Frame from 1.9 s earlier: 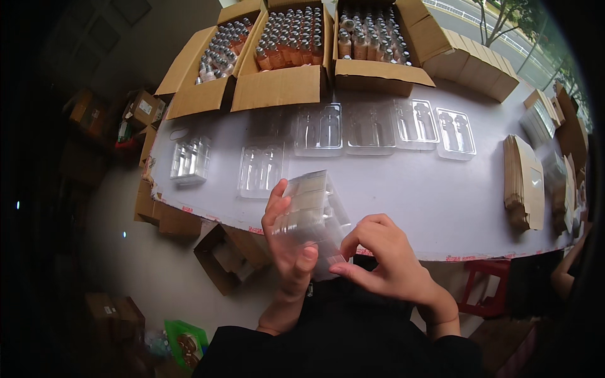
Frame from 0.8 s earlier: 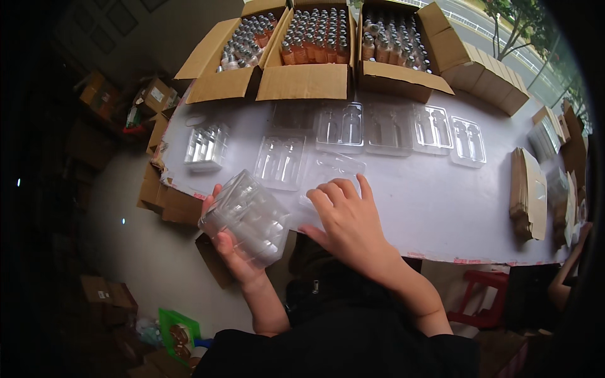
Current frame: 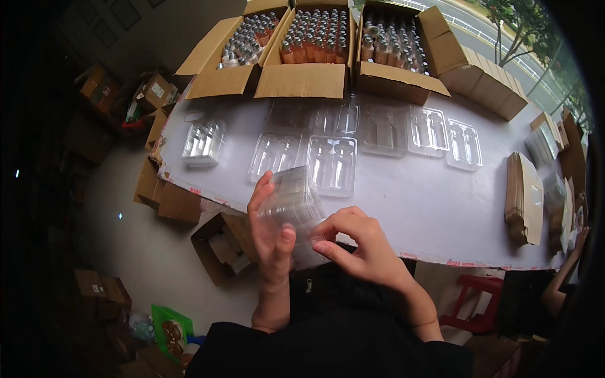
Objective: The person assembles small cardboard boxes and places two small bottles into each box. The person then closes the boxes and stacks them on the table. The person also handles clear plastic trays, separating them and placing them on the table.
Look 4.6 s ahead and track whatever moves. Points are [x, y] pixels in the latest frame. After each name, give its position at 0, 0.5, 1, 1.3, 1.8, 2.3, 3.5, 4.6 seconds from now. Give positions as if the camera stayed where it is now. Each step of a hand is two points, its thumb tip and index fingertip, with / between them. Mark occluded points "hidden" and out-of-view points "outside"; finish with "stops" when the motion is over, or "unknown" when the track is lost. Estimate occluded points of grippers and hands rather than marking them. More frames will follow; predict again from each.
stack of clear plastic trays: [291, 214] [292, 210] [302, 213] [307, 213] [316, 213] [333, 216] [328, 216] [348, 221]
clear plastic tray: hidden [363, 186] [387, 166] stops
left hand: [291, 233]/[268, 182] [272, 220]/[260, 176] [274, 219]/[271, 176] unknown
right hand: [315, 249]/[317, 238] [364, 219]/[368, 214] [345, 192]/[355, 174] [332, 247]/[337, 238] [425, 196]/[431, 192] [346, 259]/[350, 237] [458, 199]/[461, 200] [363, 262]/[369, 249]

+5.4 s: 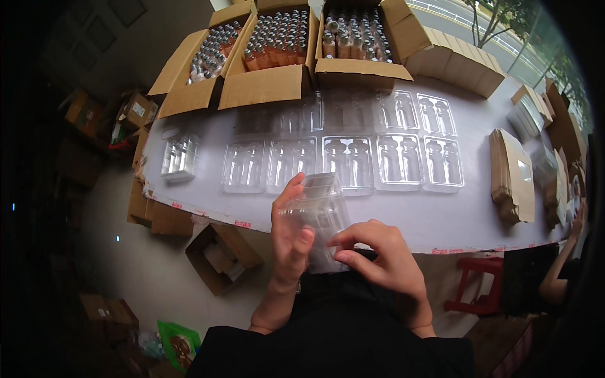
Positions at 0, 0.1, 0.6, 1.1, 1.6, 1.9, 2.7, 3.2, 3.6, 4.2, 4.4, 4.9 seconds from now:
stack of clear plastic trays: [317, 220] [316, 221] [288, 215] [296, 219] [325, 220] [322, 220] [309, 221] [149, 215] [148, 170] [177, 147] stops
clear plastic tray: hidden hidden [461, 150] [460, 122] [469, 129] stops
clear plastic tray: hidden hidden hidden hidden hidden [384, 214] [476, 173] [480, 179] stops
left hand: [310, 233]/[298, 183] [307, 231]/[300, 183] [258, 221]/[257, 180] [267, 227]/[266, 183] [314, 234]/[303, 185] [307, 235]/[296, 187] [285, 233]/[282, 187] [125, 229]/[134, 201] [119, 172]/[140, 157] [161, 137]/[158, 125] [270, 153]/[274, 128] [314, 174]/[321, 145]
right hand: [338, 257]/[336, 244] [337, 257]/[336, 245] [457, 167]/[457, 162] [444, 117]/[455, 116] [397, 222]/[399, 200] [384, 252]/[389, 242] [465, 177]/[468, 170] [472, 337]/[505, 371] [397, 307]/[449, 289] [406, 189]/[399, 167] [410, 156]/[411, 123] [412, 176]/[411, 148]

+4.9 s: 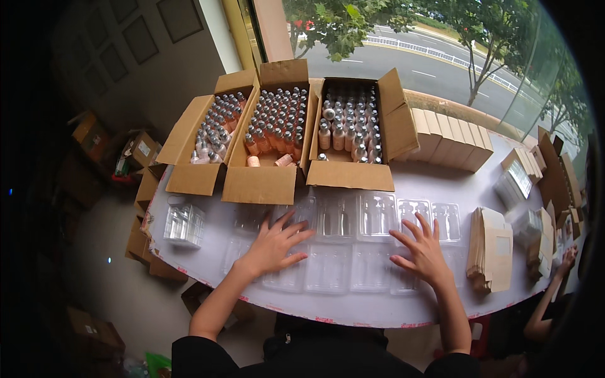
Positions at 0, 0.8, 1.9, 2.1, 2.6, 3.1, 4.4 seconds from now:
small pale pink bottle with silver cap: hidden hidden [220, 159] [217, 163] [195, 154] [221, 256] [231, 267]
small orange bottle with silver cap: hidden hidden [240, 117] [236, 123] [226, 115] [285, 274] [243, 268]
left hand: [304, 257]/[311, 232] [229, 229]/[232, 218] [225, 156]/[220, 152] [223, 156]/[217, 152] [191, 151]/[193, 145] [216, 245]/[223, 238] [228, 262]/[233, 247]
right hand: [390, 260]/[392, 234] [412, 260]/[411, 240] [233, 123]/[229, 114] [231, 125]/[233, 119] [243, 104]/[239, 99] [296, 269]/[284, 256] [254, 280]/[246, 264]

